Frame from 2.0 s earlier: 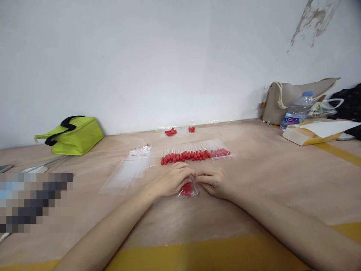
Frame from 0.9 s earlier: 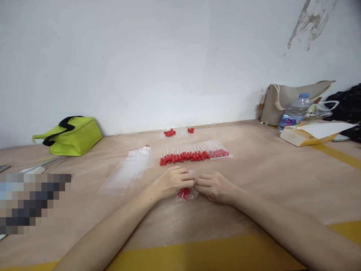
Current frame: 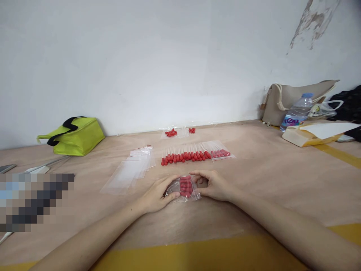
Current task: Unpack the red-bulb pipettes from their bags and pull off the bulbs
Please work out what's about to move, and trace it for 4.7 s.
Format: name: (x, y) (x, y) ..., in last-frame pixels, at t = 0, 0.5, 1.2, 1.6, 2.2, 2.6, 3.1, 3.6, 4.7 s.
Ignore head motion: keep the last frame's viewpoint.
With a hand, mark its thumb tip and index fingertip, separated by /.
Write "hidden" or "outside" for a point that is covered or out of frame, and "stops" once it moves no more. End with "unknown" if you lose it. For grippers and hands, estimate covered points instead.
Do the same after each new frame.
clear zip bag: (182, 189) (185, 185) (187, 185) (188, 185) (186, 184) (185, 183) (183, 186) stops
bunch of red-bulb pipettes: hidden hidden (191, 178) (193, 179) (199, 179) (207, 177) (225, 150) (206, 148) (204, 152)
left hand: (178, 195)/(182, 177) (185, 186)/(186, 174) (184, 186)/(186, 175) (183, 186)/(185, 175) (183, 185)/(185, 175) (181, 185)/(183, 175) (178, 190)/(184, 177) stops
right hand: (194, 192)/(189, 174) (194, 191)/(191, 168) (199, 183)/(192, 176) (198, 185)/(198, 170) (205, 188)/(203, 176) (215, 183)/(213, 175) (229, 148)/(229, 146) (205, 147)/(201, 144) (201, 181)/(200, 177)

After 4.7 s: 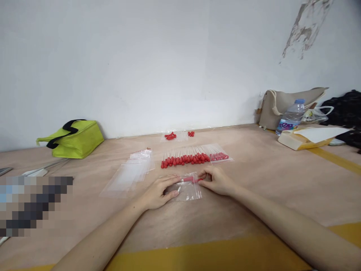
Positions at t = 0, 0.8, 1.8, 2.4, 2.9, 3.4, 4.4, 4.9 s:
clear zip bag: (183, 188) (185, 189) (177, 190) (178, 194) (156, 181) (126, 175) stops
clear zip bag: (217, 153) (217, 153) (217, 153) (217, 153) (216, 153) (212, 162) (197, 201) (195, 190)
bunch of red-bulb pipettes: (188, 180) (190, 184) (205, 142) (198, 155) (203, 156) (203, 156) hidden hidden
left hand: (178, 193)/(183, 179) (182, 194)/(188, 180) (190, 204)/(198, 188) (175, 186)/(175, 176) (156, 170)/(151, 171) (124, 173)/(115, 168) (202, 223)/(193, 203) (176, 183)/(180, 178)
right hand: (200, 184)/(199, 180) (195, 187)/(196, 185) (208, 144)/(205, 140) (199, 156)/(194, 149) (221, 155)/(227, 152) unknown

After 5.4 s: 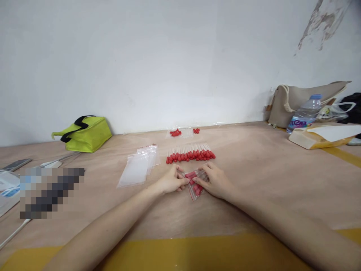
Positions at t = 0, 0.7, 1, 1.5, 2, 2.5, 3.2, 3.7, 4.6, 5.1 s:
clear zip bag: (196, 182) (201, 179) (203, 179) (205, 180) (203, 181) (203, 186) (198, 182) (196, 178) (198, 177) (199, 178)
left hand: (192, 181)/(183, 174) (188, 171)/(182, 164) (188, 172)/(183, 163) (189, 176)/(184, 164) (189, 171)/(186, 175) (189, 172)/(187, 176) (180, 173)/(186, 171) (186, 179)/(187, 176) (184, 178)/(187, 178) (183, 184)/(186, 182)
right hand: (196, 177)/(199, 171) (193, 168)/(185, 166) (188, 168)/(182, 167) (190, 167)/(188, 171) (187, 168)/(187, 170) (189, 170)/(186, 172) (200, 175)/(201, 169) (205, 180)/(206, 176) (206, 177)/(208, 174) (206, 177)/(209, 175)

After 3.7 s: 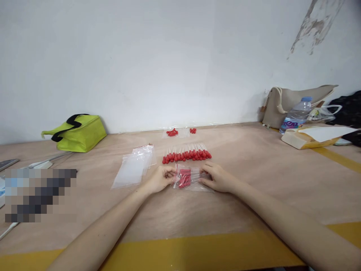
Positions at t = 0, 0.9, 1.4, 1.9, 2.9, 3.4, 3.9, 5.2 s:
bunch of red-bulb pipettes: hidden (189, 172) (188, 174) (183, 170) (161, 152) (161, 154) stops
bunch of red-bulb pipettes: hidden hidden hidden hidden (191, 174) (191, 174) (191, 174) (181, 172)
left hand: (182, 179)/(184, 176) (181, 178)/(184, 178) (179, 185)/(182, 183) (178, 171)/(177, 170) (161, 156)/(163, 156) (166, 159)/(163, 153) (166, 162)/(165, 162) (176, 176)/(178, 172)

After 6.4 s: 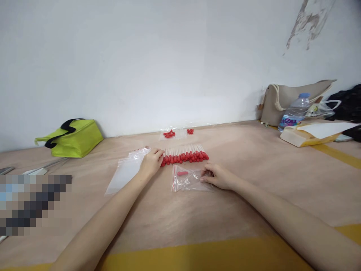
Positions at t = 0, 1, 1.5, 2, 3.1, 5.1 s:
clear zip bag: (191, 179) (188, 180) (191, 179) (189, 178) (188, 195) (104, 187)
red-bulb pipette: (188, 174) (187, 175) (157, 156) (167, 156) hidden hidden
left hand: (162, 156)/(166, 154) (181, 178)/(180, 177) (149, 152)/(148, 150) (175, 158)/(177, 157) (188, 182)/(184, 171) unknown
right hand: (201, 180)/(203, 177) (202, 181)/(202, 178) (206, 179)/(205, 175) (201, 187)/(197, 180) (203, 204)/(189, 185) (204, 158)/(202, 156)

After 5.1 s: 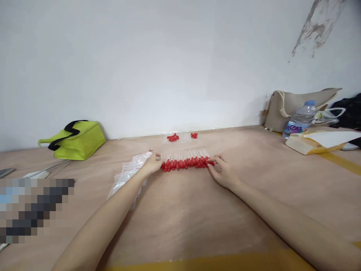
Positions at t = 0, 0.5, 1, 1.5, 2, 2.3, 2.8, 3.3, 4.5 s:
clear pipette tube: hidden hidden (194, 179) (194, 182) (206, 174) (200, 173) (198, 177) hidden hidden
red pipette bulb: hidden (168, 171) (186, 183) (187, 187) (173, 182) (172, 178) (174, 183) (194, 179) (194, 179)
red-bulb pipette: hidden hidden hidden hidden hidden hidden hidden (165, 162) (185, 181)
right hand: (211, 164)/(208, 162) (208, 171)/(209, 160) (196, 181)/(193, 176) (196, 183)/(198, 184) (207, 176)/(207, 178) (207, 176)/(201, 174) (199, 182)/(197, 180) (197, 197)/(193, 174) (199, 184)/(195, 171)

